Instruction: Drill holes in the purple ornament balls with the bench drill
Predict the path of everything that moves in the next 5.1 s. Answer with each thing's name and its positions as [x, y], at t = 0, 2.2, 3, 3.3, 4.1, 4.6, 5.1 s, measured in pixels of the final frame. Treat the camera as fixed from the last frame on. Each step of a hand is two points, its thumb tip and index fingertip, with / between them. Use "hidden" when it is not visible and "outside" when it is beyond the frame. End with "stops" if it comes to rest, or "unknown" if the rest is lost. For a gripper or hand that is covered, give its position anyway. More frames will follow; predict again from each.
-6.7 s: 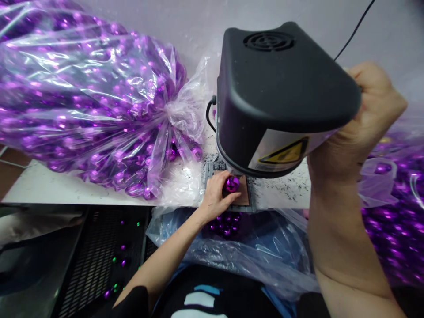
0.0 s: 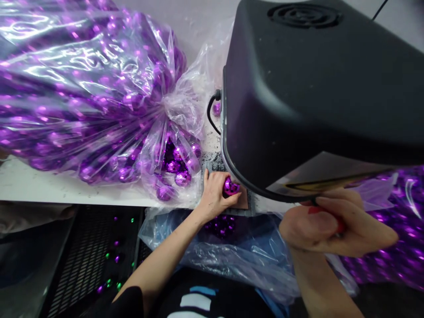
purple ornament ball: hidden [187, 179] [213, 186] [224, 185] [232, 186] [230, 188] hidden
red-handled drill feed lever: [326, 219] hidden hidden [412, 108] hidden hidden [328, 218]
left hand: [239, 194]/[236, 180] [192, 184]/[184, 172] [215, 187]/[212, 175] [229, 192]/[224, 175] [239, 191]/[233, 178] [239, 192]/[236, 180] [237, 193]/[235, 181]
right hand: [308, 207]/[305, 203] [403, 73]/[359, 119] unknown

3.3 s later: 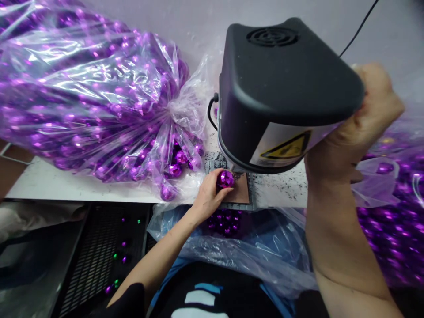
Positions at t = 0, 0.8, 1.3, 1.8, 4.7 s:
red-handled drill feed lever: [361, 99] hidden hidden [312, 196] hidden
left hand: [231, 187]/[226, 171] [240, 186]/[234, 174] [240, 187]/[237, 176] [238, 188]/[237, 178] [192, 183]/[191, 168]
right hand: [365, 69]/[331, 108] [363, 77]/[325, 109] unknown

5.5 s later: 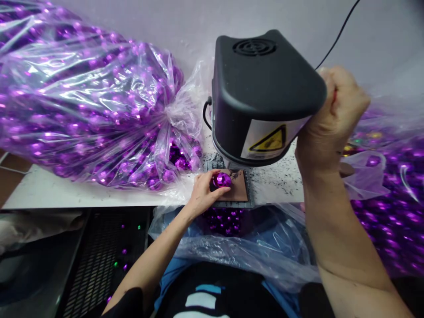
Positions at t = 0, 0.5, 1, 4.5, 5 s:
purple ornament ball: [223, 182] [228, 180] [222, 174] [236, 209] hidden
left hand: [228, 187]/[223, 173] [234, 183]/[229, 173] [227, 175]/[225, 170] [245, 225]/[244, 201] [194, 170]/[196, 159]
right hand: [332, 66]/[319, 107] [329, 68]/[310, 107] [320, 70]/[313, 107] unknown

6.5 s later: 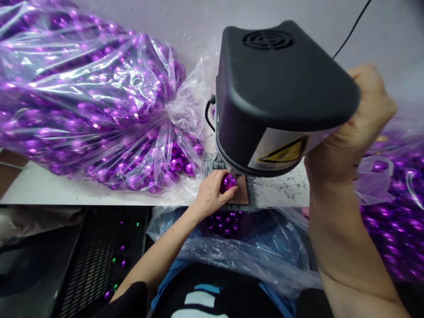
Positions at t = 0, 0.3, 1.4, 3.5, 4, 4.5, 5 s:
purple ornament ball: [229, 183] [227, 183] [220, 177] [230, 184] [230, 184] [231, 182] hidden
left hand: [234, 187]/[230, 175] [234, 189]/[228, 174] [224, 180]/[221, 169] [238, 189]/[234, 176] [239, 189]/[234, 176] [238, 186]/[233, 175] [234, 231]/[230, 208]

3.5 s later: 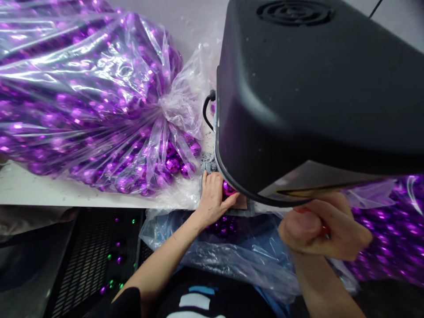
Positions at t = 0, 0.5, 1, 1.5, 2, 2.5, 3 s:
purple ornament ball: hidden hidden hidden hidden [181, 175] [209, 191] [228, 185]
red-handled drill feed lever: hidden hidden [413, 176] hidden hidden hidden [407, 95]
left hand: [237, 194]/[233, 179] [238, 194]/[233, 180] [237, 191]/[232, 178] [232, 240]/[229, 214] [191, 182]/[179, 165] [216, 199]/[208, 179] [235, 193]/[227, 175]

